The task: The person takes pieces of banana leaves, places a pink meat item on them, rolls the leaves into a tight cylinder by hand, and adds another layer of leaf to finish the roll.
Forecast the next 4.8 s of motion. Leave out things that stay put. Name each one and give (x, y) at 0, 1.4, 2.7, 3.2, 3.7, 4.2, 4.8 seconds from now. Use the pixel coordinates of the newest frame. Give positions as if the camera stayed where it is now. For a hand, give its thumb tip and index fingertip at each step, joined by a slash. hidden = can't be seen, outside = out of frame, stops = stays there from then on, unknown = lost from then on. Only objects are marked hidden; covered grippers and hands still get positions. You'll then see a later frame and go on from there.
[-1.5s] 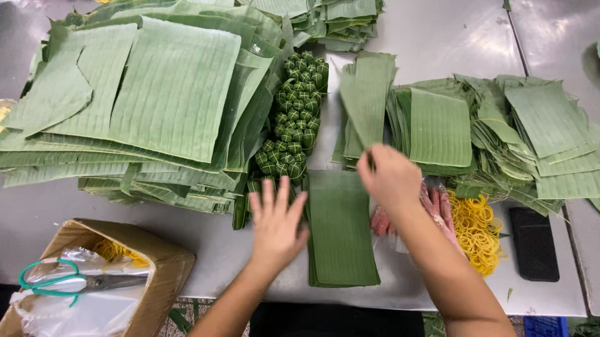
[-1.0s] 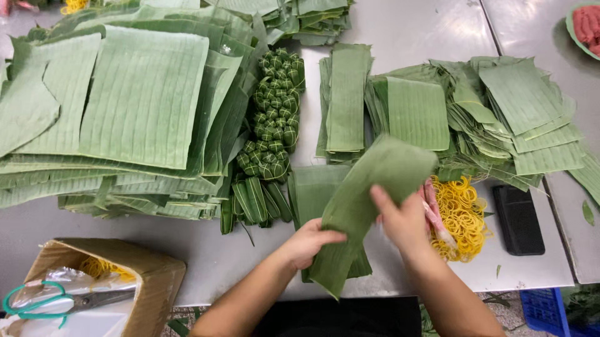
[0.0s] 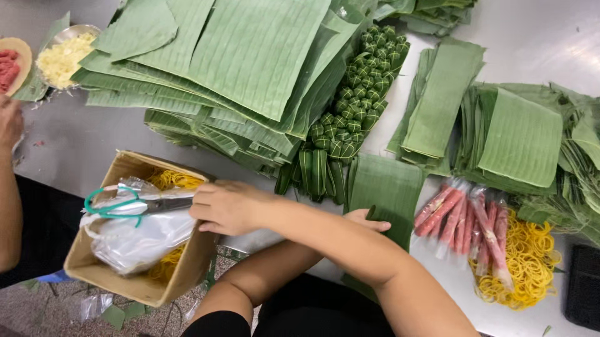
cardboard box with scissors and bags: (142, 227) (176, 216) stops
narrow banana leaf strip: (370, 245) (390, 215) (389, 207) (388, 197) (392, 204) (395, 195) (385, 214)
banana leaf outer wrapper: (386, 192) (386, 192) (386, 192) (386, 192) (386, 192) (386, 192) (409, 201)
left hand: (389, 228)/(397, 227) (368, 275)/(392, 248) (373, 238)/(368, 230) (379, 225)/(381, 215) (377, 228)/(382, 215) (381, 209)/(384, 199) (358, 260)/(370, 246)
right hand: (202, 233)/(200, 218) (475, 238)/(475, 231) (390, 246)/(394, 234) (386, 234)/(388, 222) (395, 235)/(391, 220) (396, 220)/(393, 203) (384, 268)/(387, 225)

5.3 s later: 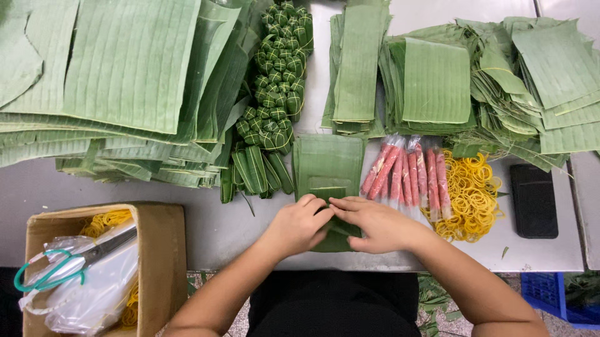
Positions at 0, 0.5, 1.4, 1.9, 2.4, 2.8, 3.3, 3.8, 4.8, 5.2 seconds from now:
narrow banana leaf strip: (328, 195) (340, 192) hidden hidden hidden hidden hidden hidden hidden hidden
banana leaf outer wrapper: (329, 183) (331, 174) (327, 172) (328, 167) (328, 158) (331, 150) (329, 165) (339, 210) (353, 235) (358, 238)
left hand: (325, 229)/(327, 215) (329, 202)/(327, 191) (324, 208)/(325, 193) (325, 187)/(324, 180) (322, 173)/(325, 159) (323, 159)/(323, 154) (328, 171)/(326, 147) (339, 207)/(343, 194) (349, 239)/(357, 195) (342, 221)/(349, 231)
right hand: (354, 240)/(335, 206) (336, 219)/(335, 200) (335, 205)/(334, 191) (340, 196)/(332, 179) (345, 185)/(336, 166) (342, 170)/(337, 151) (346, 175)/(344, 148) (349, 243)/(342, 195) (347, 250)/(343, 224) (342, 233)/(342, 221)

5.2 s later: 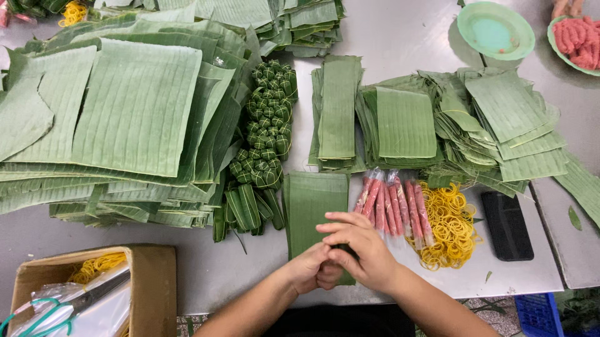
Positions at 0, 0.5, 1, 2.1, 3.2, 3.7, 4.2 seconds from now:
banana leaf outer wrapper: (339, 251) (288, 191) (347, 249) (331, 239) (335, 238) (295, 205) (319, 228)
yellow rubber band: hidden hidden hidden hidden (344, 232) (315, 230) (322, 230)
left hand: (328, 244)/(336, 255) (248, 214)/(315, 173) (335, 279)/(355, 220) (330, 269)/(329, 207) (334, 264)/(330, 200) (301, 223)/(313, 193) (337, 257)/(306, 201)
right hand: (328, 253)/(327, 242) (343, 228)/(342, 220) (354, 225)/(344, 220) (460, 198)/(464, 198) (357, 241)/(356, 242) (340, 277)/(342, 270) (345, 246)/(321, 225)

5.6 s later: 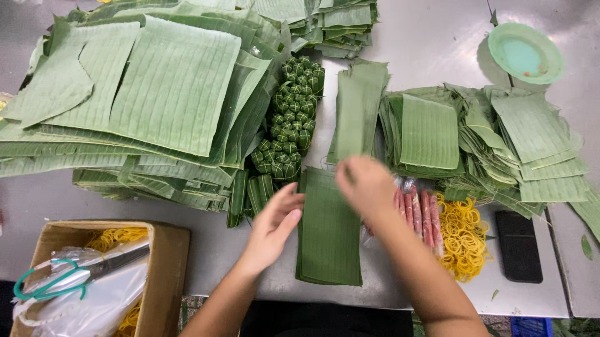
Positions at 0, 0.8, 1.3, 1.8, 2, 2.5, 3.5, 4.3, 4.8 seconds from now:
narrow banana leaf strip: (357, 117) (326, 252) (336, 217) (331, 215) (331, 215) (331, 215) (329, 211) (327, 230) (333, 226)
pink wrapped meat stick: (383, 206) (383, 206) (388, 196) (330, 238) (328, 241) (329, 238) hidden hidden hidden
banana leaf outer wrapper: (331, 227) (331, 227) (331, 227) (331, 227) (331, 227) (331, 227) (331, 227) (352, 198) (346, 196)
left hand: (293, 208)/(291, 186) (330, 214)/(339, 215) (325, 256)/(340, 241) (313, 231)/(319, 232) (308, 234)/(309, 237) (321, 260)/(322, 242) (323, 238)/(318, 229) (327, 279)/(330, 264) (326, 230)/(325, 221)
right hand: (338, 172)/(344, 173) (353, 257)/(333, 244) (381, 206)/(395, 207) (346, 248)/(343, 247) (349, 243)/(352, 255) (337, 248)/(342, 238) (340, 240)/(338, 225) (339, 252)/(333, 232) (337, 244)/(340, 229)

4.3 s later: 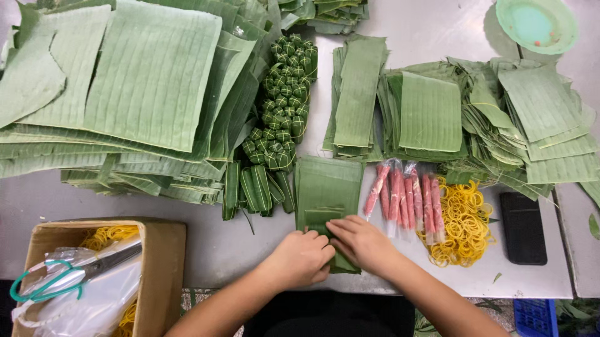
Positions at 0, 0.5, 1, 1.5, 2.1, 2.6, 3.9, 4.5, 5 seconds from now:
banana leaf outer wrapper: (329, 201) (328, 195) (330, 194) (329, 186) (330, 174) (331, 198) (347, 248) (340, 221) (366, 255)
left hand: (324, 269)/(327, 254) (323, 219)/(322, 211) (327, 228)/(323, 219) (322, 213)/(319, 207) (321, 191)/(325, 170) (340, 215)/(342, 201) (336, 252)/(355, 215) (340, 252)/(339, 200) (359, 279)/(368, 220)
right hand: (336, 243)/(329, 222) (334, 234)/(337, 219) (337, 233)/(335, 219) (335, 216)/(333, 199) (336, 195)/(337, 175) (345, 210)/(342, 184) (342, 259)/(339, 247) (350, 238)/(351, 212) (372, 228)/(366, 224)

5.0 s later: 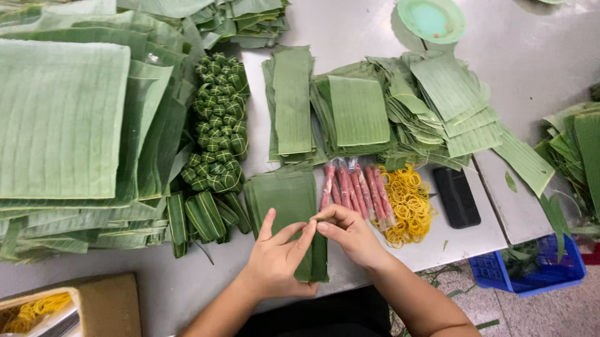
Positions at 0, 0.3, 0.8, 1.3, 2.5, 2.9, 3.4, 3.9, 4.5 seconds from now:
banana leaf outer wrapper: (319, 253) (327, 247) (305, 246) (289, 241) (272, 249) (275, 225) (255, 267) (199, 211) (200, 215)
yellow rubber band: hidden hidden (412, 192) (301, 220) (281, 238) (273, 228) (253, 266) hidden hidden
narrow banana leaf strip: (292, 101) (292, 101) (292, 101) (292, 101) (292, 101) (292, 101) (292, 101) (288, 97) (308, 217)
left hand: (316, 278)/(312, 220) (332, 277)/(324, 216) (314, 272)/(298, 211) (285, 279)/(301, 209) (300, 258)/(240, 227) (294, 251)/(254, 195) (253, 309)/(251, 227) (209, 227)/(201, 208) (286, 235)/(297, 230)
right hand: (321, 226)/(314, 223) (332, 226)/(325, 220) (409, 194)/(411, 191) (316, 228)/(309, 223) (290, 231)/(277, 208) (290, 262)/(279, 226) (278, 228)/(273, 235) (292, 154)/(289, 144) (308, 205)/(304, 188)

